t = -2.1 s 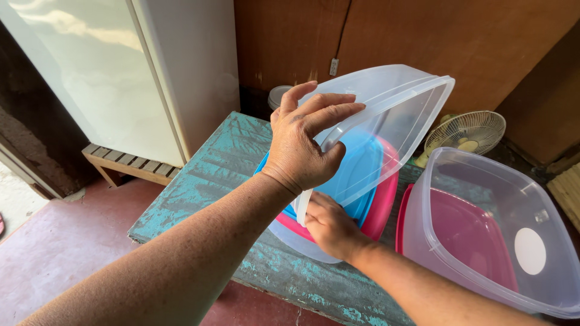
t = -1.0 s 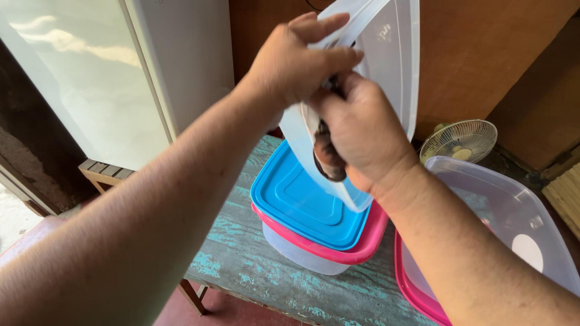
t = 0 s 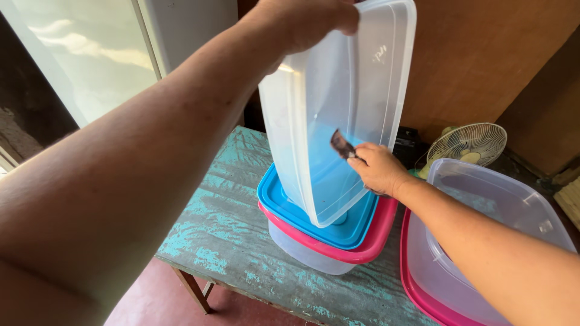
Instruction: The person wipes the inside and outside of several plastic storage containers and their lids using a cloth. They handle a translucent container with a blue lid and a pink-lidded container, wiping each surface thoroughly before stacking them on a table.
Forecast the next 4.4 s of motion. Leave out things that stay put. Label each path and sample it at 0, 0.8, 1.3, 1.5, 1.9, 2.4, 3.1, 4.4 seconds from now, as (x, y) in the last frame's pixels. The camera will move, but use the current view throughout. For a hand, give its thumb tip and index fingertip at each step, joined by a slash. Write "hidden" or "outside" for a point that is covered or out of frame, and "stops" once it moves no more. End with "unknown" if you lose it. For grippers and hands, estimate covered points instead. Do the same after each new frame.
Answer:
clear rectangular plastic container: (333, 109) (361, 119) (359, 117) (364, 117) (358, 120) (354, 121) (363, 120) (364, 122)
dark brown patterned cloth: (348, 150) (344, 199) (348, 167) (345, 173) (338, 196) (349, 212) (339, 178) (340, 181)
left hand: (353, 31)/(344, 15) (393, 58)/(403, 29) (385, 58)/(396, 23) (385, 59)/(399, 23) (381, 62)/(394, 29) (376, 57)/(384, 29) (382, 56)/(391, 28) (381, 61)/(390, 33)
right hand: (352, 162)/(359, 167) (316, 201)/(307, 193) (355, 172)/(346, 166) (347, 184)/(346, 172) (310, 200)/(302, 193) (343, 185)/(331, 188) (333, 180)/(337, 166) (341, 181)/(336, 178)

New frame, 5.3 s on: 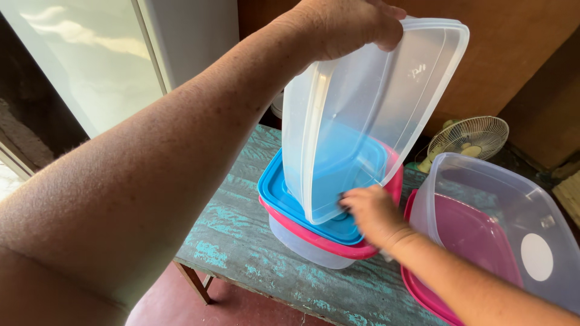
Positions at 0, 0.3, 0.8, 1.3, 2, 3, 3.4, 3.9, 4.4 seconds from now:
clear rectangular plastic container: (362, 116) (364, 116) (366, 117) (366, 117) (364, 114) (369, 108) (389, 94) (376, 115) (346, 149)
dark brown patterned cloth: (352, 205) (355, 210) (363, 213) (370, 210) (362, 182) (338, 231) (324, 219) (322, 227) (324, 245)
left hand: (384, 49)/(394, 23) (391, 52)/(396, 25) (386, 55)/(395, 19) (390, 53)/(398, 20) (385, 47)/(394, 19) (342, 200)/(292, 106) (343, 160)/(313, 94) (360, 117)/(343, 62) (363, 122)/(352, 82)
right hand: (354, 207)/(344, 201) (357, 212)/(349, 208) (365, 208)/(358, 204) (365, 196)/(358, 195) (349, 172)/(349, 163) (317, 200)/(304, 189) (308, 177)/(301, 183) (309, 181)/(296, 180) (305, 213)/(292, 205)

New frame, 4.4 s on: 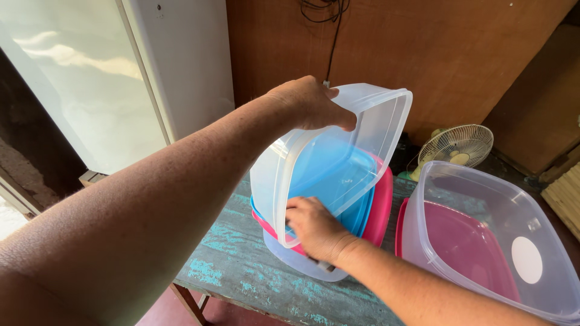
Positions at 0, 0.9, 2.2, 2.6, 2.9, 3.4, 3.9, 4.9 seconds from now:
dark brown patterned cloth: (313, 254) (338, 207) (309, 213) (361, 197) (334, 225) (347, 217) (374, 198) (336, 219)
right hand: (294, 222)/(281, 215) (343, 205)/(329, 196) (320, 219)/(300, 210) (364, 203)/(350, 190) (347, 233)/(326, 218) (350, 218)/(337, 211) (373, 195)/(366, 188) (343, 223)/(329, 211)

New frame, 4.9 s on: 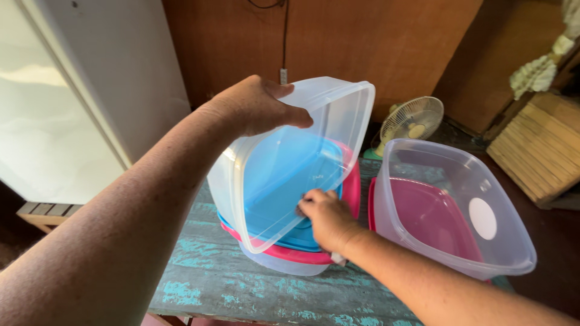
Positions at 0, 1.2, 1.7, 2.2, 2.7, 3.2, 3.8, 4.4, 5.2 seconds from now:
clear rectangular plastic container: (292, 158) (293, 156) (287, 158) (288, 166) (289, 167) (293, 165) (296, 141) (293, 144) (297, 131)
dark brown patterned cloth: (308, 213) (281, 198) (334, 166) (351, 121) (334, 141) (372, 125) (342, 56) (368, 94) (364, 94)
left hand: (305, 130)/(288, 90) (307, 132)/(287, 91) (293, 125)/(308, 86) (303, 144)/(319, 103) (304, 145)/(316, 108) (293, 146)/(312, 103) (307, 76)/outside (293, 65)/outside (267, 74)/outside
right hand: (316, 216)/(300, 206) (286, 206)/(276, 195) (342, 131)/(336, 133) (353, 85)/(346, 78) (336, 107)/(327, 100) (373, 91)/(367, 85) (362, 13)/outside (380, 57)/(379, 41) (379, 53)/(380, 47)

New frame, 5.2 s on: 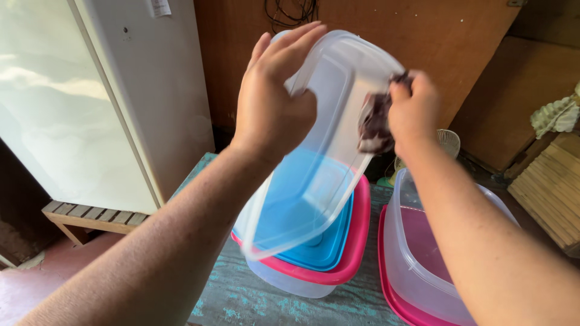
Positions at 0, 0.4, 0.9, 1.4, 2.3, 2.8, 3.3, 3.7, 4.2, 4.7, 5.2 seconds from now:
clear rectangular plastic container: (315, 145) (329, 135) (315, 146) (304, 153) (311, 157) (310, 160) (308, 163) (314, 163) (309, 157) (303, 148) (301, 179)
dark brown patterned cloth: (379, 118) (371, 82) (333, 87) (337, 133) (300, 140) (343, 136) (375, 147) (363, 173) (358, 190) (350, 189) (357, 206)
left hand: (295, 92)/(326, 31) (293, 114)/(314, 47) (305, 74)/(327, 35) (247, 144)/(261, 95) (253, 157)/(274, 109) (245, 161)/(269, 116) (243, 165)/(266, 119) (238, 165)/(261, 121) (232, 156)/(247, 114) (241, 158)/(233, 130) (250, 179)/(226, 165)
right hand: (394, 83)/(395, 78) (389, 45)/(382, 28) (345, 52)/(334, 34) (341, 110)/(331, 95) (304, 128)/(288, 113) (342, 120)/(333, 107) (385, 122)/(388, 113) (373, 153)/(376, 154) (372, 172)/(370, 171) (359, 162)/(353, 167) (368, 191)/(360, 184)

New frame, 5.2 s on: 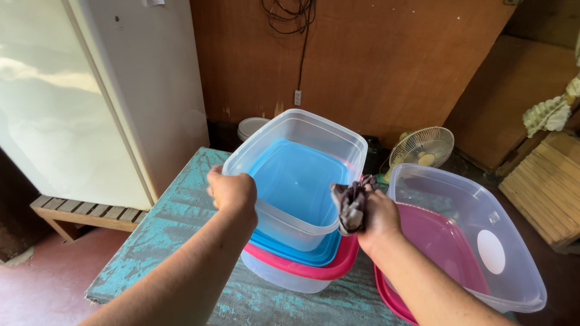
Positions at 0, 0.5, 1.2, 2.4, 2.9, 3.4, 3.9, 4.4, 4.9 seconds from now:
clear rectangular plastic container: (295, 177) (299, 171) (297, 166) (289, 157) (285, 158) stops
dark brown patterned cloth: (352, 205) (366, 202) (358, 170) (320, 152) (366, 120) (302, 146) (290, 109) (336, 110) (285, 124)
left hand: (244, 178)/(219, 164) (353, 223)/(330, 227) (348, 180)/(323, 189) (293, 89)/(279, 129) (244, 99)/(249, 130) (228, 98)/(236, 121) (228, 98)/(237, 123) (232, 96)/(240, 122) (234, 100)/(242, 126)
right hand: (362, 189)/(355, 182) (378, 191)/(368, 182) (364, 137)/(357, 128) (313, 120)/(310, 112) (359, 99)/(353, 95) (285, 108)/(286, 103) (295, 89)/(272, 84) (347, 55)/(335, 73) (277, 117)/(278, 112)

